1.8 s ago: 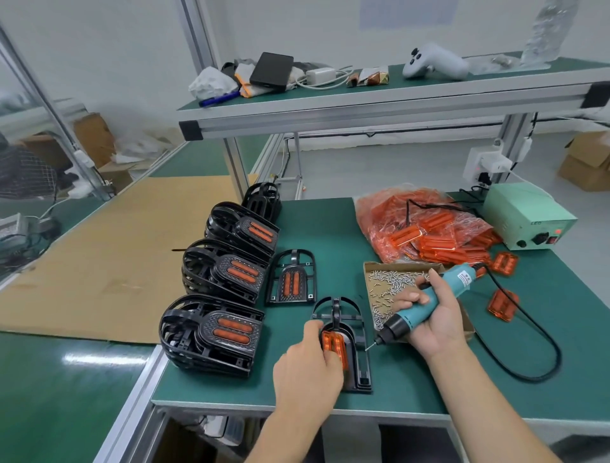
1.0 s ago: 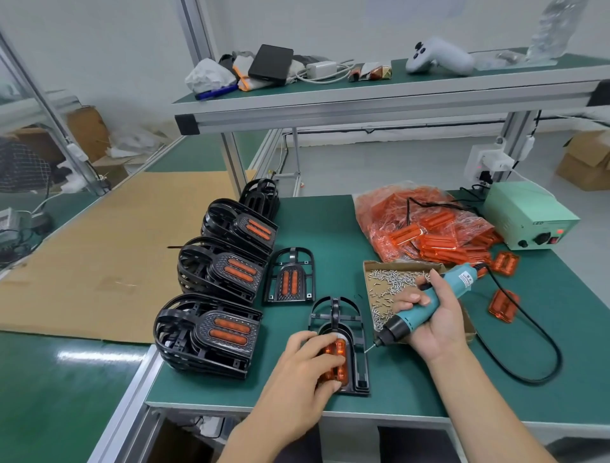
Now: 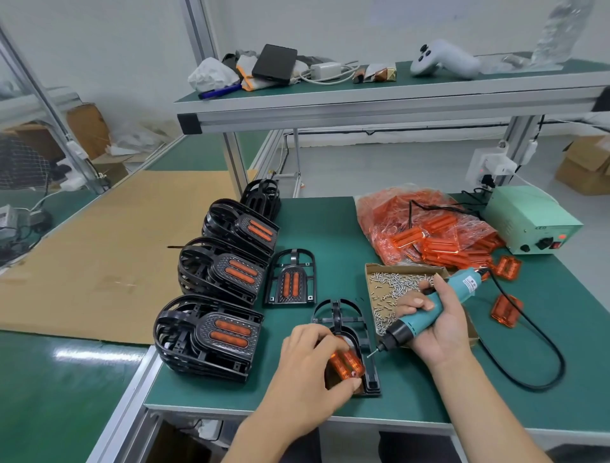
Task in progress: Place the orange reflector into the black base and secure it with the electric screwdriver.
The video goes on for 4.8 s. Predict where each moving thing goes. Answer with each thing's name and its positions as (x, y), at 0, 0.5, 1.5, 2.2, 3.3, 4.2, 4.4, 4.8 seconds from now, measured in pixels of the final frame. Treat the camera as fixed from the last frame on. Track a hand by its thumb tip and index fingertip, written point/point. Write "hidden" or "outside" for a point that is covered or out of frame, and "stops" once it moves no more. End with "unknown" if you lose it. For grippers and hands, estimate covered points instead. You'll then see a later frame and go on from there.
orange reflector: (346, 362) (341, 358) (337, 362) (350, 368) (352, 362) (339, 367) stops
black plastic pedal base: (345, 347) (345, 348) (326, 348) (346, 350) (347, 348) (341, 349) stops
left hand: (359, 383)/(349, 351) (356, 381)/(341, 351) (369, 381)/(346, 359) (360, 388)/(356, 359) (359, 378)/(355, 361) (350, 383)/(346, 358) (349, 381)/(345, 358) (344, 381)/(343, 364)

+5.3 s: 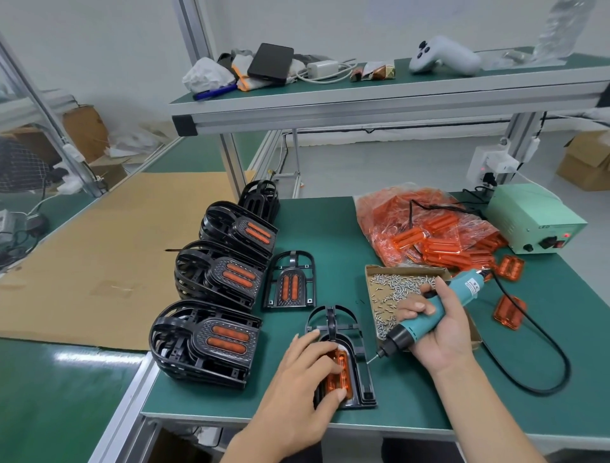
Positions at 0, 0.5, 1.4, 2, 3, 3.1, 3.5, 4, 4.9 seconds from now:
small silver screw: hidden hidden hidden hidden hidden hidden (372, 301) (375, 311) (350, 334)
left hand: (344, 389)/(343, 373) (346, 388)/(344, 359) (346, 389)/(344, 360) (345, 388)/(342, 368) (385, 301)/(385, 302) (389, 301)/(388, 306) (373, 305)/(376, 302) (367, 312)/(378, 313) (339, 334)/(354, 342)
right hand: (431, 279)/(425, 290) (430, 279)/(425, 290) (432, 280)/(426, 290) (432, 279)/(425, 289) (431, 278)/(425, 290) (432, 278)/(425, 289) (432, 277)/(426, 288) (436, 275)/(428, 287) (434, 267)/(425, 281)

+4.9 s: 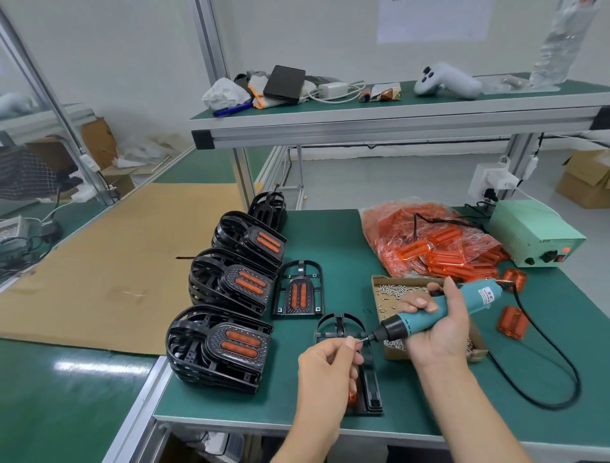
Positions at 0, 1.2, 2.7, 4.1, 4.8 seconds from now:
orange reflector: (352, 390) (352, 390) (348, 382) stops
teal electric screwdriver: (437, 310) (419, 298) (358, 285) (355, 287) (455, 321)
small silver screw: (360, 341) (338, 341) hidden hidden hidden
left hand: (349, 340)/(364, 348) (329, 336)/(344, 351) (348, 354)/(343, 352) (355, 417)/(350, 395) (360, 412)/(357, 395)
right hand: (441, 276)/(433, 290) (412, 265)/(406, 278) (327, 275)/(336, 295) (325, 285)/(335, 297) (458, 289)/(451, 300)

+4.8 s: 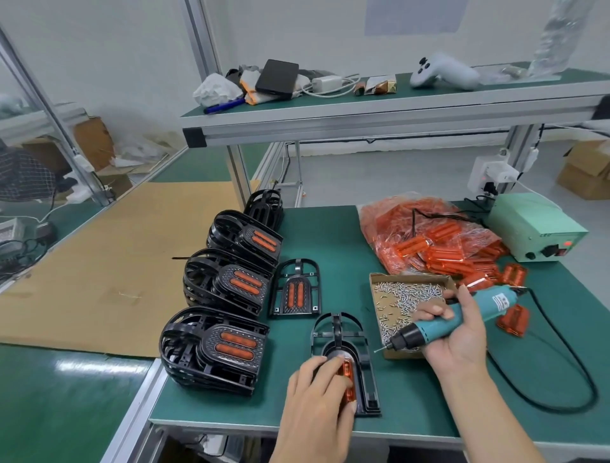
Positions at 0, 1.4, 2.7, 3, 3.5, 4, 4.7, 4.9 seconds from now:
orange reflector: (347, 380) (349, 397) hidden hidden hidden hidden (342, 384) (342, 384)
teal electric screwdriver: (454, 319) (453, 324) (446, 323) (446, 323) (447, 323) (443, 310) (361, 318) (362, 318)
small silver screw: hidden (392, 323) (375, 355) (375, 355) (375, 353) (365, 362) hidden hidden
left hand: (357, 413)/(355, 396) (392, 322)/(393, 324) (372, 355)/(376, 352) (374, 358)/(378, 354) (370, 354)/(375, 354) (365, 365)/(367, 364) (348, 391)/(347, 388) (348, 393)/(345, 390)
right hand: (457, 286)/(449, 298) (459, 290)/(451, 302) (455, 291)/(445, 301) (455, 290)/(446, 301) (456, 290)/(447, 301) (439, 276)/(431, 290) (325, 303)/(335, 325) (325, 305)/(334, 323)

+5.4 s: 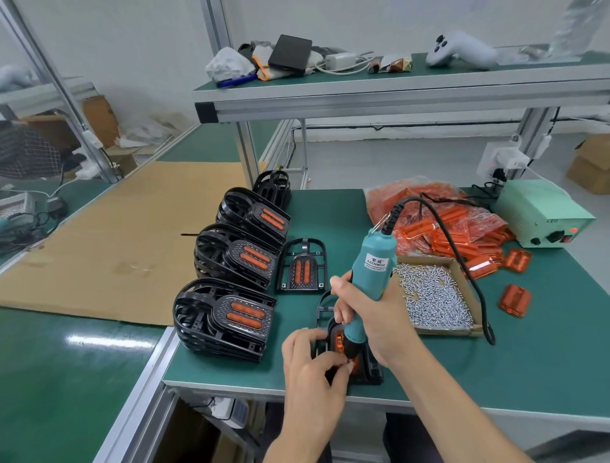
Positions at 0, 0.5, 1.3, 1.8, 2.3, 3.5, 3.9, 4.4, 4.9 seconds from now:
orange reflector: (345, 353) (345, 353) (346, 356) (346, 357) (347, 357) (347, 351) (347, 351) (332, 336) (325, 298)
black plastic pedal base: (348, 340) (348, 341) (348, 342) (349, 342) (350, 342) (348, 336) (349, 335) (338, 318) (322, 285)
teal electric screwdriver: (368, 289) (363, 294) (358, 295) (354, 300) (363, 299) (420, 288) (418, 287) (413, 281) (418, 285)
left hand: (348, 366)/(348, 366) (350, 368)/(348, 370) (350, 391)/(344, 371) (352, 389)/(344, 371) (352, 388)/(344, 370) (358, 395)/(353, 366) (398, 393)/(354, 367) (359, 355)/(342, 348) (305, 305)/(338, 294)
right hand: (333, 280)/(341, 296) (327, 291)/(339, 305) (321, 293)/(339, 315) (317, 304)/(337, 324) (326, 299)/(336, 310) (398, 281)/(418, 278) (397, 276)/(422, 275) (398, 286)/(417, 267) (335, 292)/(341, 283)

